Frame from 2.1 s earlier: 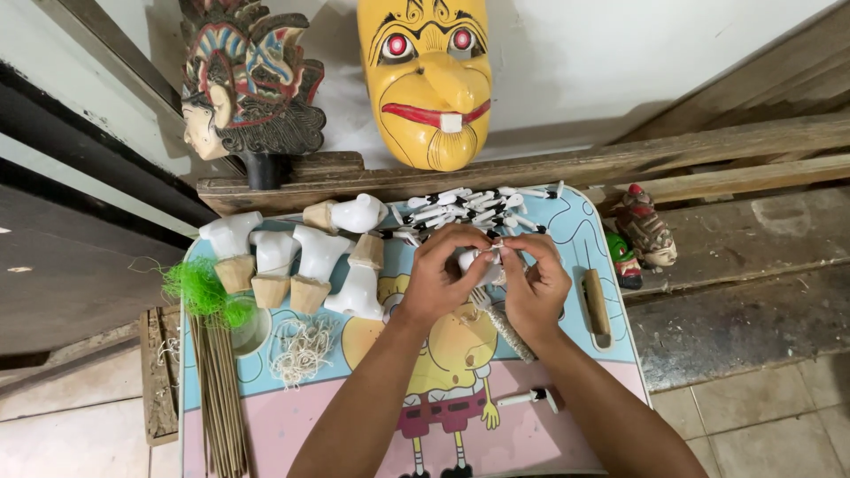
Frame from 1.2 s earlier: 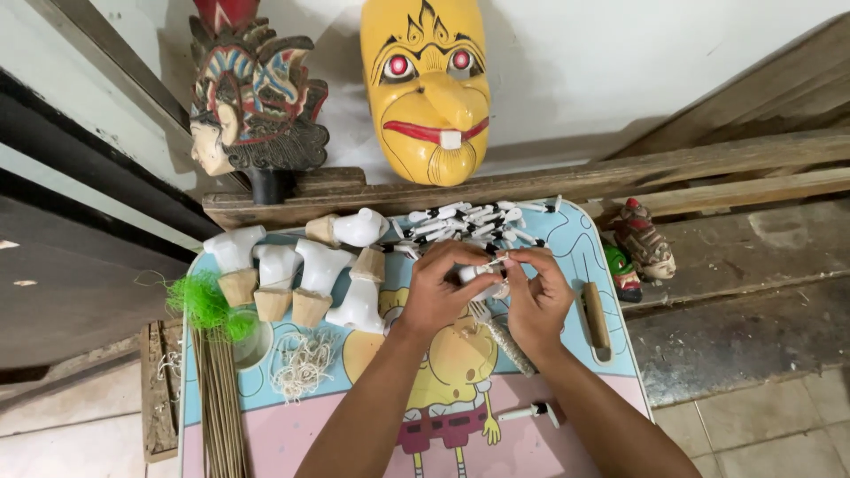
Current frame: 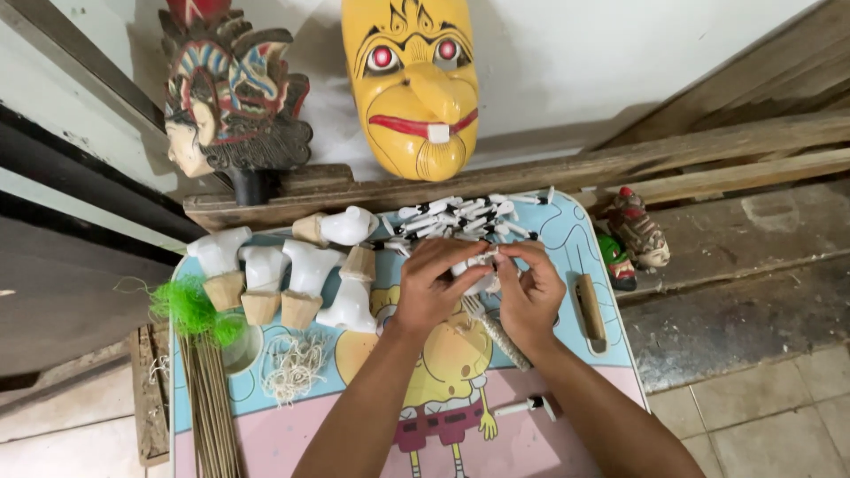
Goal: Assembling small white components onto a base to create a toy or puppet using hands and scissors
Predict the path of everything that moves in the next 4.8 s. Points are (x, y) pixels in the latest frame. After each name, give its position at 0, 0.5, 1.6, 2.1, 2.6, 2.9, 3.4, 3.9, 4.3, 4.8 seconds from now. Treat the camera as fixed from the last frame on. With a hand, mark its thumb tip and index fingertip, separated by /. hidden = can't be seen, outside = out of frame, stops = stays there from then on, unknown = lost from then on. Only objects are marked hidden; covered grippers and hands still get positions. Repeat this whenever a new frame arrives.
white puppet torso with strung arms: (477, 272) (477, 274) (465, 276) (461, 275) (458, 276) (456, 276) (458, 276) stops
left hand: (491, 266)/(484, 247) (489, 262)/(481, 257) (479, 261)/(471, 264) (477, 262)/(471, 267) (473, 266)/(471, 266) (472, 265)/(470, 268) (477, 269)/(480, 260) (490, 274)/(486, 261) stops
right hand: (501, 256)/(502, 252) (500, 255)/(502, 250) (505, 257)/(508, 255) (505, 257)/(507, 254) (507, 254)/(509, 252) (508, 253)/(511, 250) (508, 253)/(512, 251) (515, 251)/(517, 248) stops

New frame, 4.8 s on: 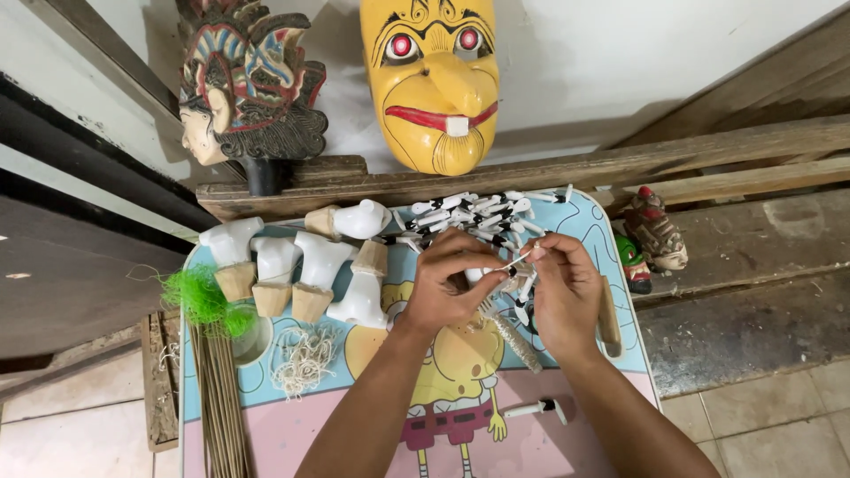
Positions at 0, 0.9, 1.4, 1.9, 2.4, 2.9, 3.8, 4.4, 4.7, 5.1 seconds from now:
black and green scissors: (522, 312) (522, 312) (522, 312) (522, 312) (522, 312) (522, 312) (522, 312) (546, 311) (562, 313) (567, 289)
left hand: (508, 271)/(505, 265) (498, 272)/(497, 270) (492, 276)/(490, 278) (510, 283)/(506, 270) (496, 275)/(490, 277) (495, 279)/(494, 279) (487, 255)/(484, 256) (475, 242)/(477, 248) (472, 236)/(474, 241) (472, 236)/(470, 238)
right hand: (536, 252)/(539, 249) (533, 257)/(536, 256) (525, 258)/(529, 255) (538, 251)/(540, 250) (531, 257)/(533, 254) (532, 255)/(535, 254) (542, 272)/(545, 258) (540, 321)/(560, 310) (554, 333)/(567, 312) (566, 319)/(559, 285)

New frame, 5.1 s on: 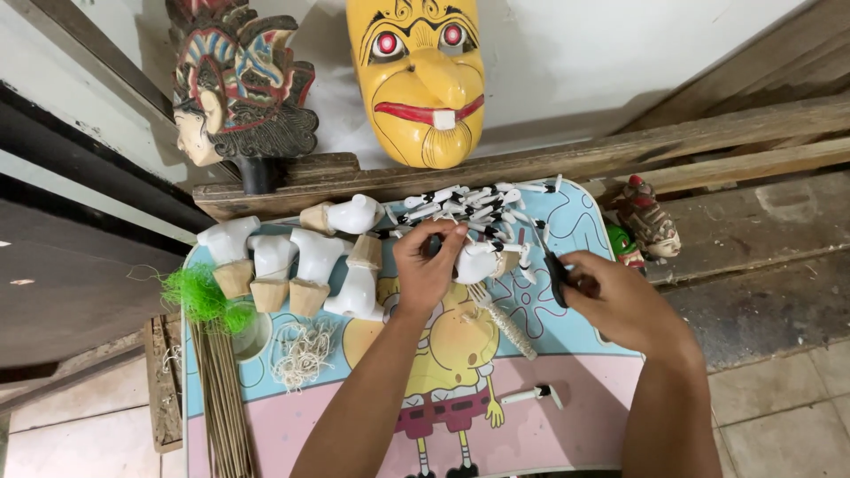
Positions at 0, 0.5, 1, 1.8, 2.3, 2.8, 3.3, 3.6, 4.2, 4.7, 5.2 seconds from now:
black and green scissors: (554, 268) (496, 288) (494, 287) (490, 280) (490, 278) (491, 275) (491, 274) (490, 272) stops
right hand: (559, 303)/(552, 271) (498, 303)/(482, 314) (505, 295)/(481, 309) (503, 285)/(476, 294) (502, 283)/(476, 291) (505, 280)/(474, 289) (503, 278)/(477, 285) (504, 276)/(478, 281) (505, 272)/(476, 279) stops

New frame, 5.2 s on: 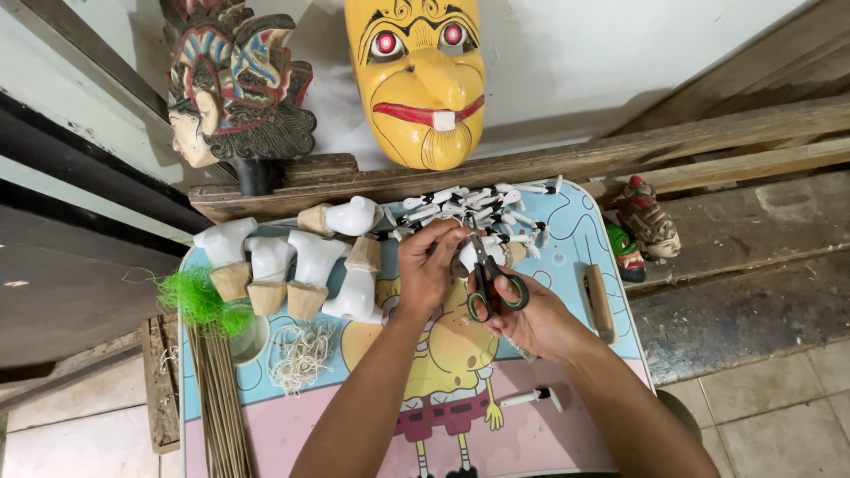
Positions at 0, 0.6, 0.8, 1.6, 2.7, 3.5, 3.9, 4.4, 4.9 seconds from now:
black and green scissors: (485, 271) (485, 272) (485, 271) (486, 270) (495, 279) (548, 317) (530, 329) stops
left hand: (465, 226)/(468, 232) (464, 228)/(467, 233) (464, 228)/(467, 231) (460, 225)/(467, 230) (482, 249)/(470, 230) (471, 244)/(461, 224) (478, 246)/(464, 229) (477, 246)/(463, 232) (484, 250)/(467, 235)
right hand: (500, 277)/(471, 278) (498, 278)/(471, 280) (499, 275)/(472, 278) (497, 277)/(476, 274) (503, 294)/(476, 282) (560, 332)/(567, 315) (535, 314)/(531, 305) (510, 262)/(504, 254) (511, 257)/(505, 250)

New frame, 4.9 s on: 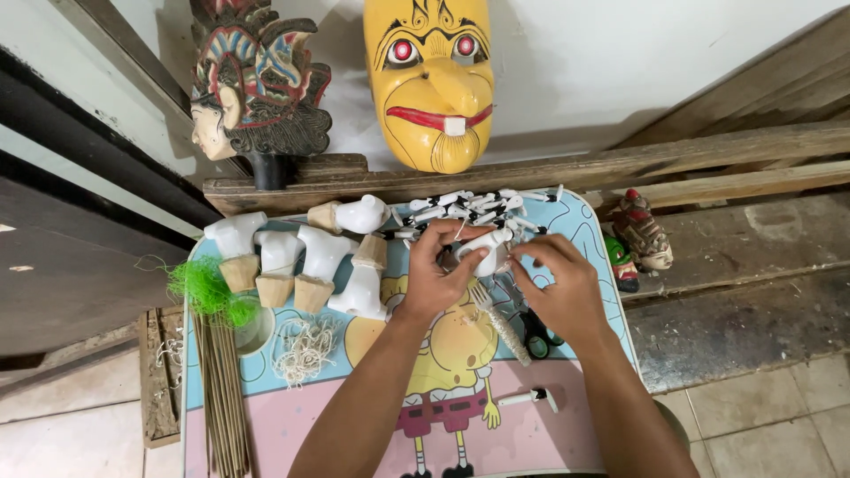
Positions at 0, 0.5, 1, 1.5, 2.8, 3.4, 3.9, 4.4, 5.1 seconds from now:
white puppet torso with strung arms: (487, 252) (496, 256) (494, 257) (494, 258) (490, 271) (488, 274) (482, 275) (481, 276) (492, 257)
left hand: (491, 249)/(475, 234) (501, 258)/(476, 235) (503, 260)/(480, 237) (503, 263)/(477, 240) (508, 271)/(499, 254) (510, 275)/(504, 262) (505, 277)/(498, 267) (503, 275)/(495, 270) (505, 277)/(473, 232)
right hand: (515, 257)/(510, 250) (490, 283)/(511, 229) (510, 274)/(522, 241) (528, 256)/(527, 247) (514, 268)/(510, 256) (515, 266)/(512, 264) (508, 270)/(506, 268) (509, 267)/(505, 268) (546, 248)/(546, 237)

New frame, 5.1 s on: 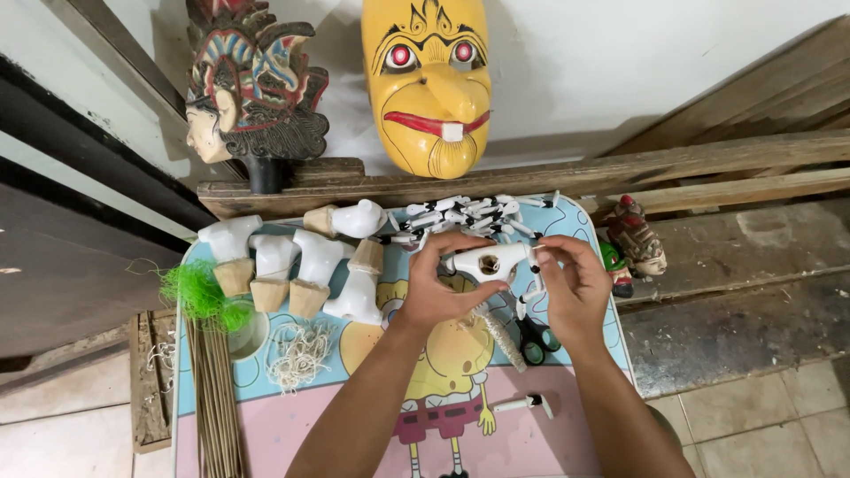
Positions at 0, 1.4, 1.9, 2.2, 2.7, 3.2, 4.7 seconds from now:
white puppet torso with strung arms: (489, 264) (491, 268) (493, 267) (498, 271) (524, 244) (531, 239) (540, 246)
left hand: (502, 284)/(470, 239) (505, 287)/(477, 250) (506, 289)/(474, 245) (512, 298)/(477, 240) (473, 262)/(471, 221) (468, 251)/(480, 215) (460, 233)/(468, 218)
right hand: (542, 255)/(543, 245) (551, 259)/(548, 247) (507, 280)/(516, 242) (505, 285)/(511, 260) (546, 250)/(546, 246) (554, 246)/(554, 242) (562, 251)/(563, 234)

